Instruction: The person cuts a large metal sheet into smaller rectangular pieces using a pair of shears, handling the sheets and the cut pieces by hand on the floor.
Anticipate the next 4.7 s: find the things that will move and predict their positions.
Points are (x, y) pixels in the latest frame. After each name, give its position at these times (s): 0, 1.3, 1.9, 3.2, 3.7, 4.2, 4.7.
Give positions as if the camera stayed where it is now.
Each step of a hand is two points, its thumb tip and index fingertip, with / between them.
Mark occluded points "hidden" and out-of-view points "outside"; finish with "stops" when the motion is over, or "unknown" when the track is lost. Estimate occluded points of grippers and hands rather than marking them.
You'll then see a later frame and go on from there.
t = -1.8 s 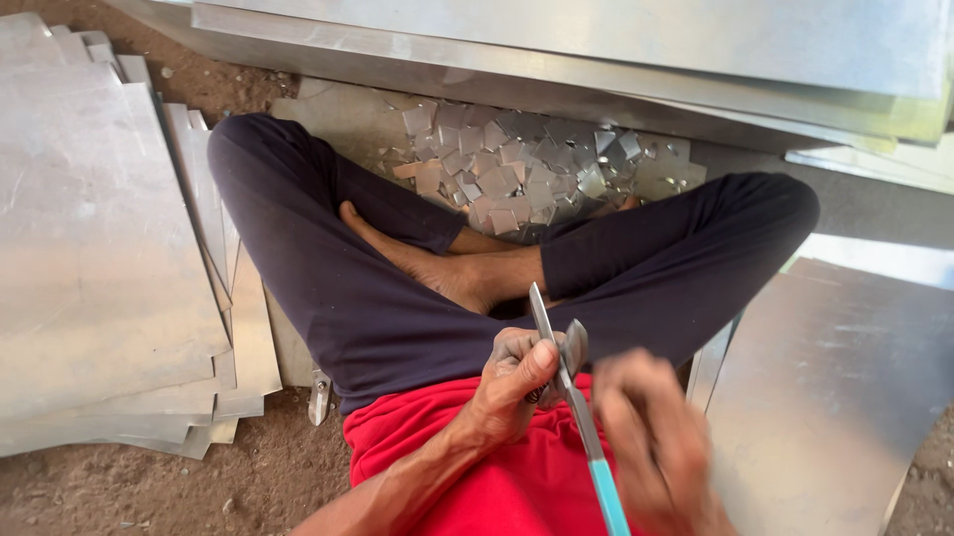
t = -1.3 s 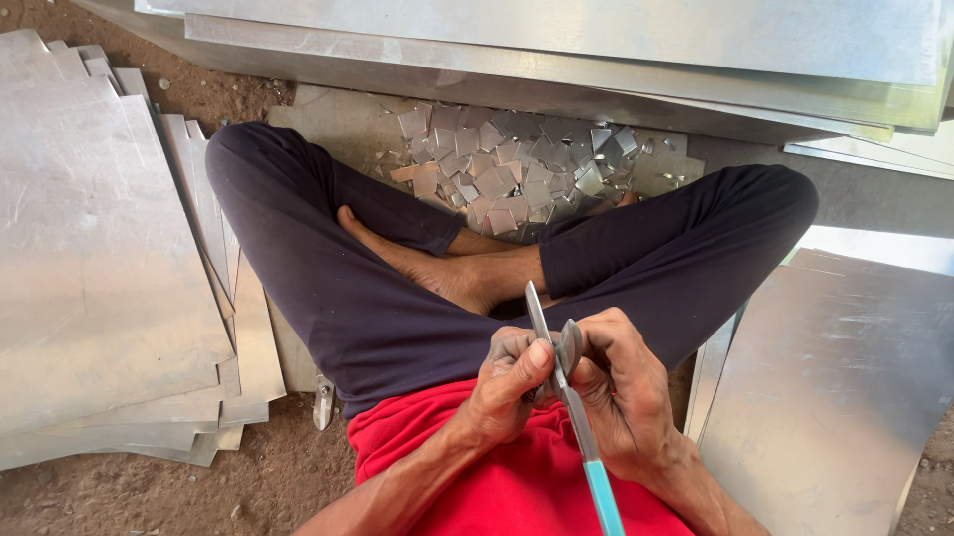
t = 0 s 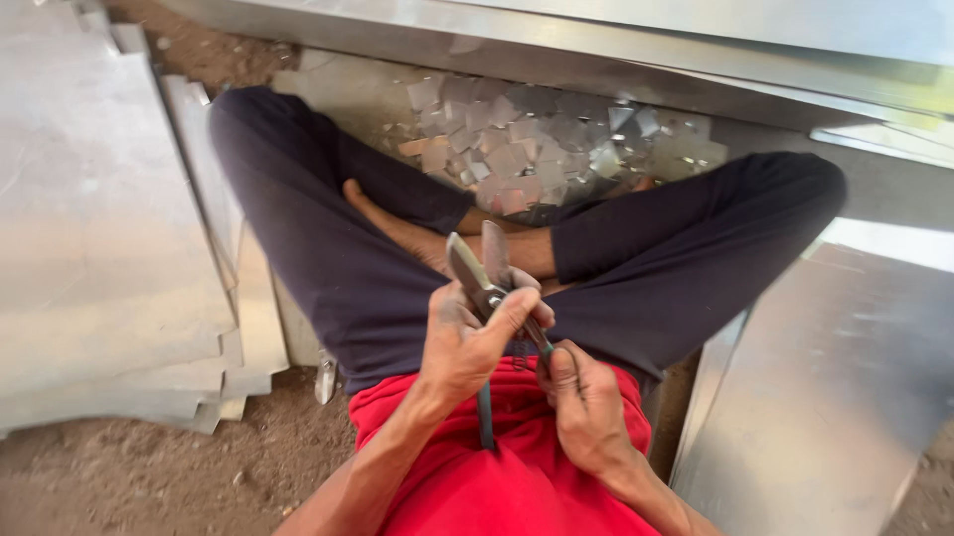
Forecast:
teal-handled metal shears: (504, 313) (589, 253) (562, 296) (550, 301) (681, 278) (663, 253) (667, 269)
large metal sheet: (730, 22) outside (603, 18) (544, 85) (489, 90) (480, 103) (403, 89)
left hand: (525, 292)/(532, 290) outside (414, 178)/(419, 167) (400, 110)/(422, 173) (666, 160)/(665, 151) (659, 177)/(659, 164) (654, 144)/(642, 144)
right hand: (555, 355)/(546, 382) (560, 352)/(549, 332) (570, 386)/(541, 330) (600, 384)/(577, 364) (636, 362)/(615, 291) (632, 333)/(617, 300) (655, 337)/(653, 323)

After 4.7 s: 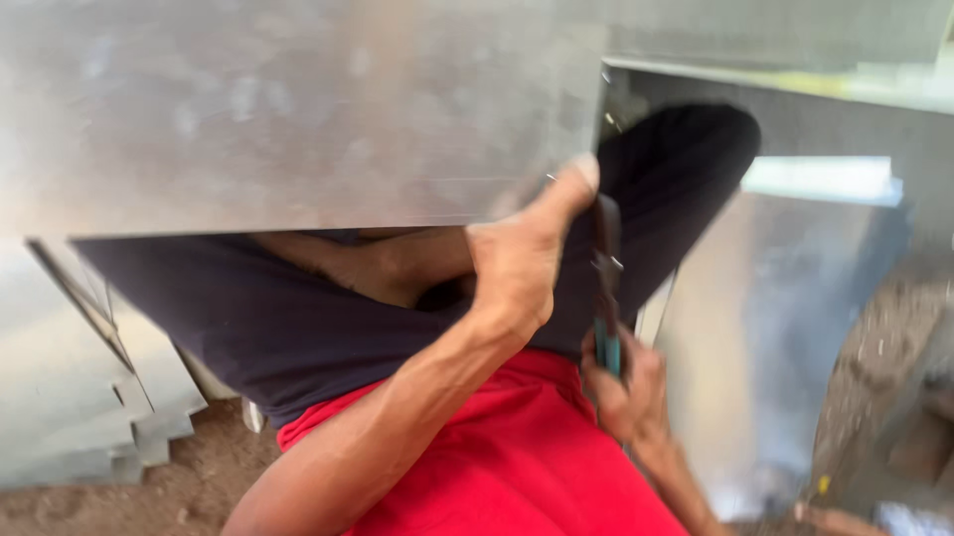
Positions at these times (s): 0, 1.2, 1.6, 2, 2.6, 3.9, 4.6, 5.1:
teal-handled metal shears: (607, 286) (486, 301) (493, 292) (507, 303) (628, 305) (599, 295) (535, 317) (457, 289)
large metal sheet: (298, 116) (523, 107) (509, 117) (564, 114) (486, 107) (364, 79) (542, 66) (492, 74)
left hand: (579, 176)/(568, 170) (396, 243)/(402, 229) (394, 244)/(401, 241) (368, 128)/(379, 202) (653, 204)/(651, 202) (397, 192)/(395, 166) (392, 208)/(396, 194) (352, 232)/(359, 216)
right hand: (600, 357)/(597, 342) (500, 409)/(468, 328) (502, 380)/(490, 365) (532, 383)/(523, 368) (594, 396)/(578, 315) (609, 355)/(609, 340) (529, 414)/(504, 365) (476, 412)/(443, 332)

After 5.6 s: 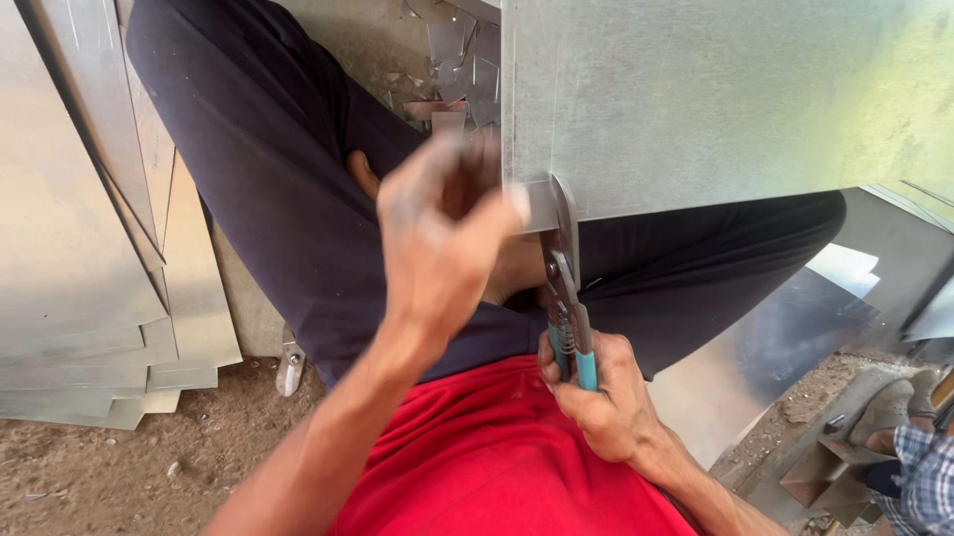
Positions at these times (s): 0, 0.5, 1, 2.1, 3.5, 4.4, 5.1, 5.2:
teal-handled metal shears: (566, 290) (607, 326) (686, 316) (689, 327) (588, 285) (620, 326) (730, 325) (728, 324)
large metal sheet: (723, 101) (685, 127) (630, 110) (536, 94) (761, 130) (764, 150) (689, 121) (694, 118)
left hand: (520, 165)/(501, 188) (541, 140)/(531, 217) (750, 227)/(741, 215) (740, 271)/(717, 243) (572, 200)/(570, 193) (616, 132)/(594, 198) (782, 249)/(771, 241) (778, 252)/(769, 242)
right hand: (566, 391)/(555, 375) (637, 413)/(613, 387) (657, 396)/(646, 315) (659, 385)/(656, 372) (589, 392)/(548, 312) (645, 409)/(622, 387) (711, 404)/(688, 330) (708, 403)/(684, 343)

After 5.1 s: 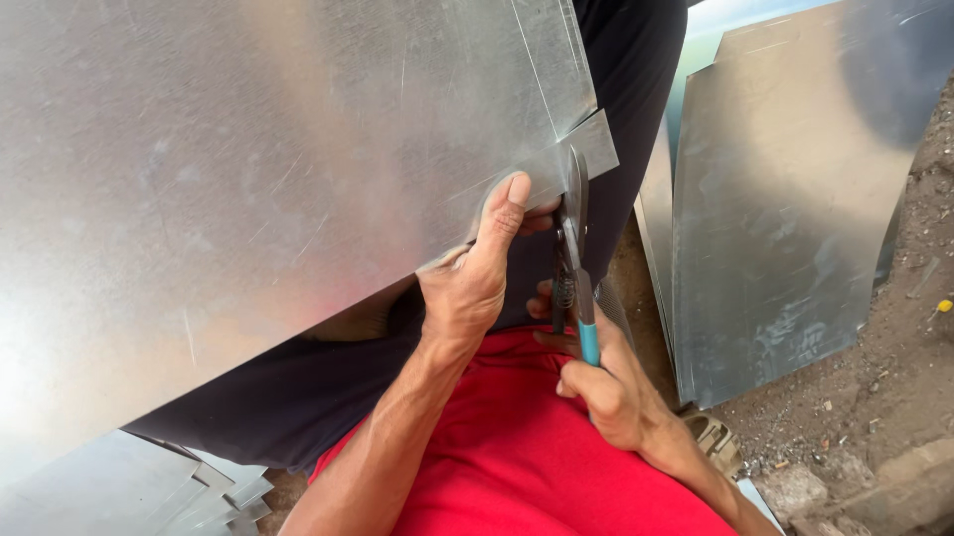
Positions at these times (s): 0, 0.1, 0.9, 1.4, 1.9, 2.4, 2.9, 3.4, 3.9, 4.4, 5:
teal-handled metal shears: (574, 268) (576, 265) (626, 274) (448, 287) (236, 490) (262, 456) (365, 366) (359, 356) (377, 332) (380, 324) (541, 299)
large metal sheet: (283, 171) (283, 168) (188, 174) (78, 269) outside outside stops
large metal sheet: (572, 2) (572, 2) (572, 2) (572, 2) (572, 2) (572, 2) (171, 39) (366, 56) (391, 77) (355, 96) (290, 151)
left hand: (520, 192)/(527, 177) (519, 197)/(525, 180) (508, 239)/(496, 238) (4, 390)/(70, 390) outside outside outside/(2, 352) (170, 366)/(191, 346) (166, 372)/(186, 352) (46, 287)/(143, 311) (497, 214)/(500, 195)
right hand: (573, 372)/(544, 292) (577, 369)/(548, 306) (597, 357)/(588, 330) (493, 382)/(467, 364) (303, 532)/(298, 524) (305, 491)/(309, 484) (392, 437)/(375, 420) (410, 468)/(373, 401) (424, 418)/(401, 395) (446, 405)/(439, 392) (520, 408)/(499, 328)

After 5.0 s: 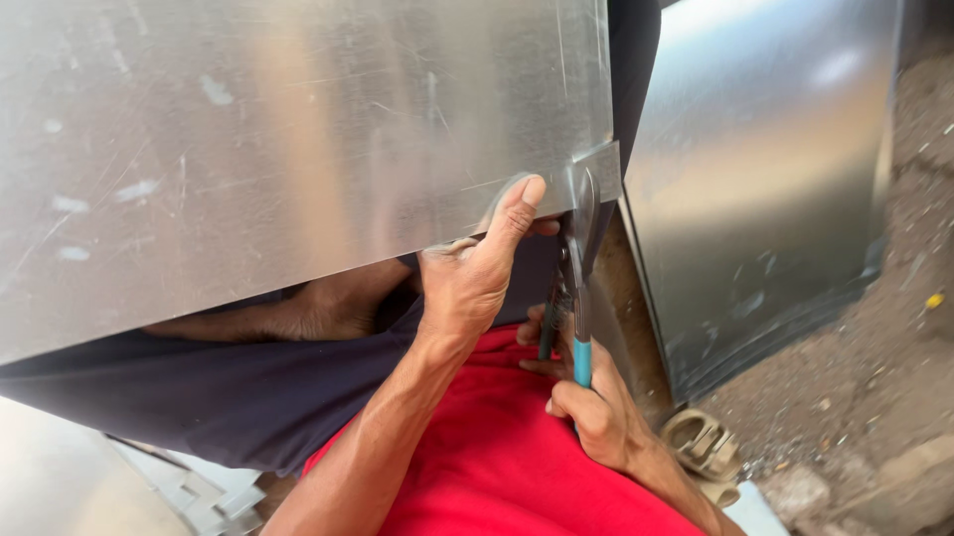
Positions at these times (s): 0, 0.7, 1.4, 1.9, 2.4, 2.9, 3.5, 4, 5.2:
teal-handled metal shears: (575, 283) (577, 264) (644, 304) (524, 275) (470, 318) (482, 295) (503, 316) (567, 260) (576, 264)
large metal sheet: (306, 149) (290, 135) (291, 73) (96, 140) (376, 88) (353, 111) (374, 137) (312, 106) (201, 83)
left hand: (535, 192)/(534, 175) (543, 197)/(541, 179) (609, 222)/(589, 200) outside (325, 259)/(336, 234) (330, 264)/(340, 247) (256, 183)/(319, 224) (531, 148)/(535, 136) (504, 200)/(499, 177)
right hand: (563, 395)/(532, 316) (558, 358)/(549, 339) (599, 367)/(598, 339) (546, 351)/(539, 346) (497, 442)/(453, 369) (512, 399)/(491, 371) (556, 403)/(528, 373) (542, 365)/(521, 285) (587, 345)/(586, 331)

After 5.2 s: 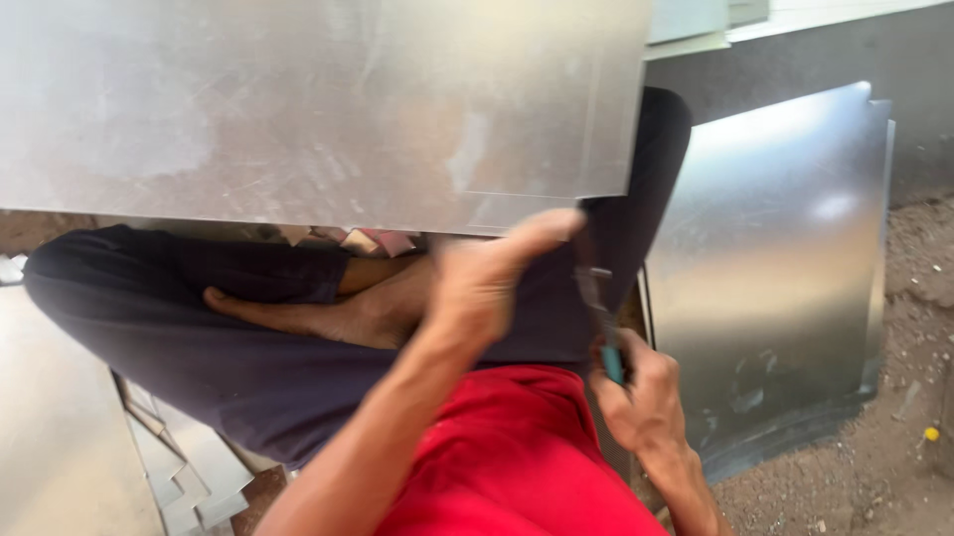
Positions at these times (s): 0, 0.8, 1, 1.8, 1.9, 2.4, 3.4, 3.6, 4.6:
teal-handled metal shears: (596, 298) (511, 301) (439, 328) (407, 308) (408, 306) (510, 305) (548, 266) (567, 280) (492, 298)
large metal sheet: (320, 107) (266, 96) (282, 118) (256, 143) (250, 142) (270, 155) (304, 154) (287, 124) (371, 74)
left hand: (544, 225)/(540, 207) (104, 292)/(139, 285) (222, 306)/(238, 284) (229, 296)/(247, 282) (217, 287)/(238, 281) (285, 222)/(323, 274) (507, 198)/(507, 181) (457, 177)/(449, 179) (264, 231)/(288, 231)
right hand: (602, 374)/(602, 362) (518, 382)/(501, 369) (474, 426)/(435, 384) (443, 392)/(428, 372) (447, 386)/(437, 376) (538, 378)/(507, 348) (538, 348)/(521, 327) (613, 328)/(609, 310) (513, 387)/(491, 361)

